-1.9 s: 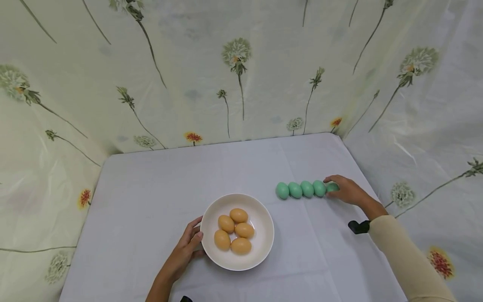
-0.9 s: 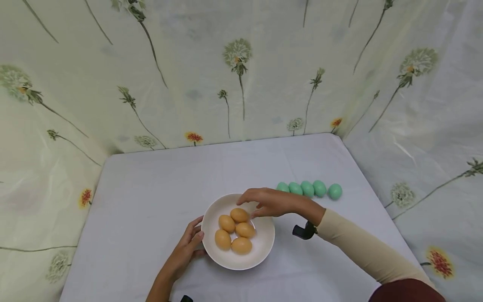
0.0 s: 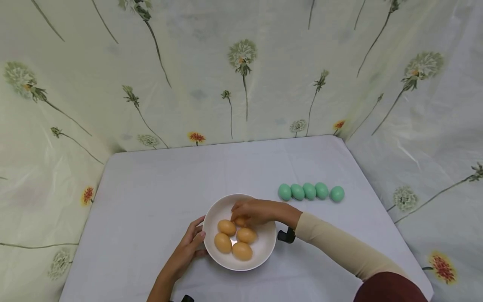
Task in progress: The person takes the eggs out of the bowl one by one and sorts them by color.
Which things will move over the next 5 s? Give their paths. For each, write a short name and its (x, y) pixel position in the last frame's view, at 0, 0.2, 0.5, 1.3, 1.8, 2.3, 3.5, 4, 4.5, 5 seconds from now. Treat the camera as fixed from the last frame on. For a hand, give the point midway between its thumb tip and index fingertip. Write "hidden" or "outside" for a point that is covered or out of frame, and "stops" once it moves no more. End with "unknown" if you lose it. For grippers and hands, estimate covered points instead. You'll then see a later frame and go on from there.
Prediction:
brown egg: (241, 221) (241, 222) (241, 222) (257, 209) (284, 202) (296, 211) (297, 221) stops
right hand: (248, 221) (247, 222) (247, 222) (263, 210) (290, 203) (301, 210) (302, 220) (302, 217) (296, 202) (255, 207)

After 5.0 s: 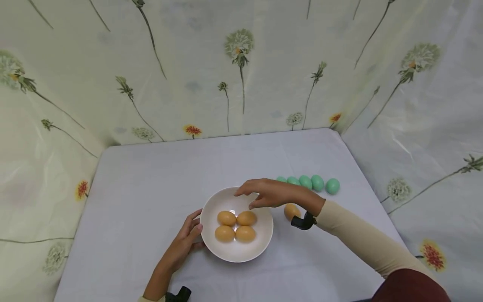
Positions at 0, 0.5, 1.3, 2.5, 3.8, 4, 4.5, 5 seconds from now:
brown egg: (226, 218) (226, 218) (226, 221) (234, 212) (307, 199) (309, 202) (307, 208) (306, 209)
right hand: (252, 200) (235, 211) (234, 222) (240, 213) (308, 199) (310, 202) (309, 206) (307, 208)

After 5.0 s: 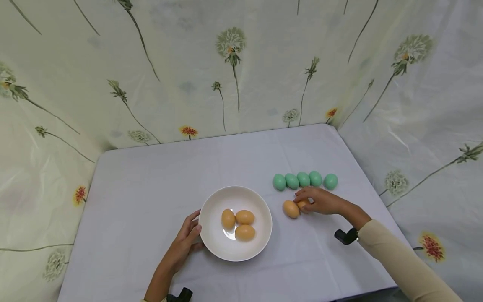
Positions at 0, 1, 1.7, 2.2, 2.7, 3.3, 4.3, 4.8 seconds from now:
brown egg: (228, 219) (228, 219) (228, 219) (228, 219) (219, 222) (216, 229) (234, 217) (280, 197)
right hand: (305, 204) (299, 188) (254, 199) (239, 210) (234, 218) (231, 227) (241, 215) (284, 194)

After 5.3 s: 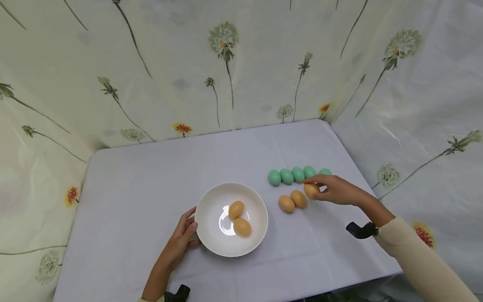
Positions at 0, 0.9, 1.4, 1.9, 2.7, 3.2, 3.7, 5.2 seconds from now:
brown egg: (236, 210) (236, 210) (236, 210) (236, 210) (236, 210) (236, 210) (233, 216) (293, 183)
right hand: (314, 189) (312, 192) (311, 193) (304, 183) (249, 194) (239, 206) (240, 214) (294, 183)

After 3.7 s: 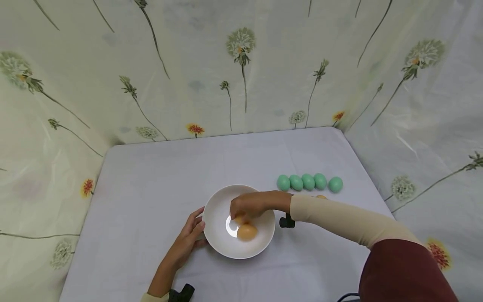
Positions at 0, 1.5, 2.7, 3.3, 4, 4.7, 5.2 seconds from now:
brown egg: (242, 218) (305, 189) (331, 201) (331, 201) (337, 201) stops
right hand: (248, 217) (305, 189) (331, 200) (329, 201) (337, 196) (286, 194) (249, 206)

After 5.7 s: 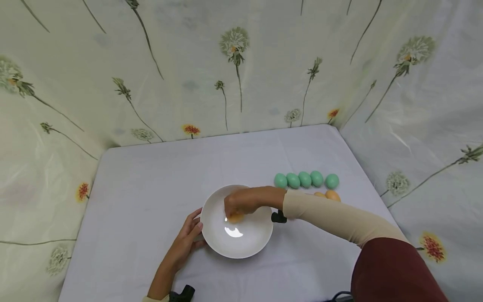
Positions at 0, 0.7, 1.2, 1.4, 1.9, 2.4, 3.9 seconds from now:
brown egg: (235, 217) (231, 215) (273, 181) (305, 175) (346, 184) (346, 191) (338, 197)
right hand: (242, 214) (239, 216) (275, 187) (306, 178) (343, 183) (344, 190) (338, 195)

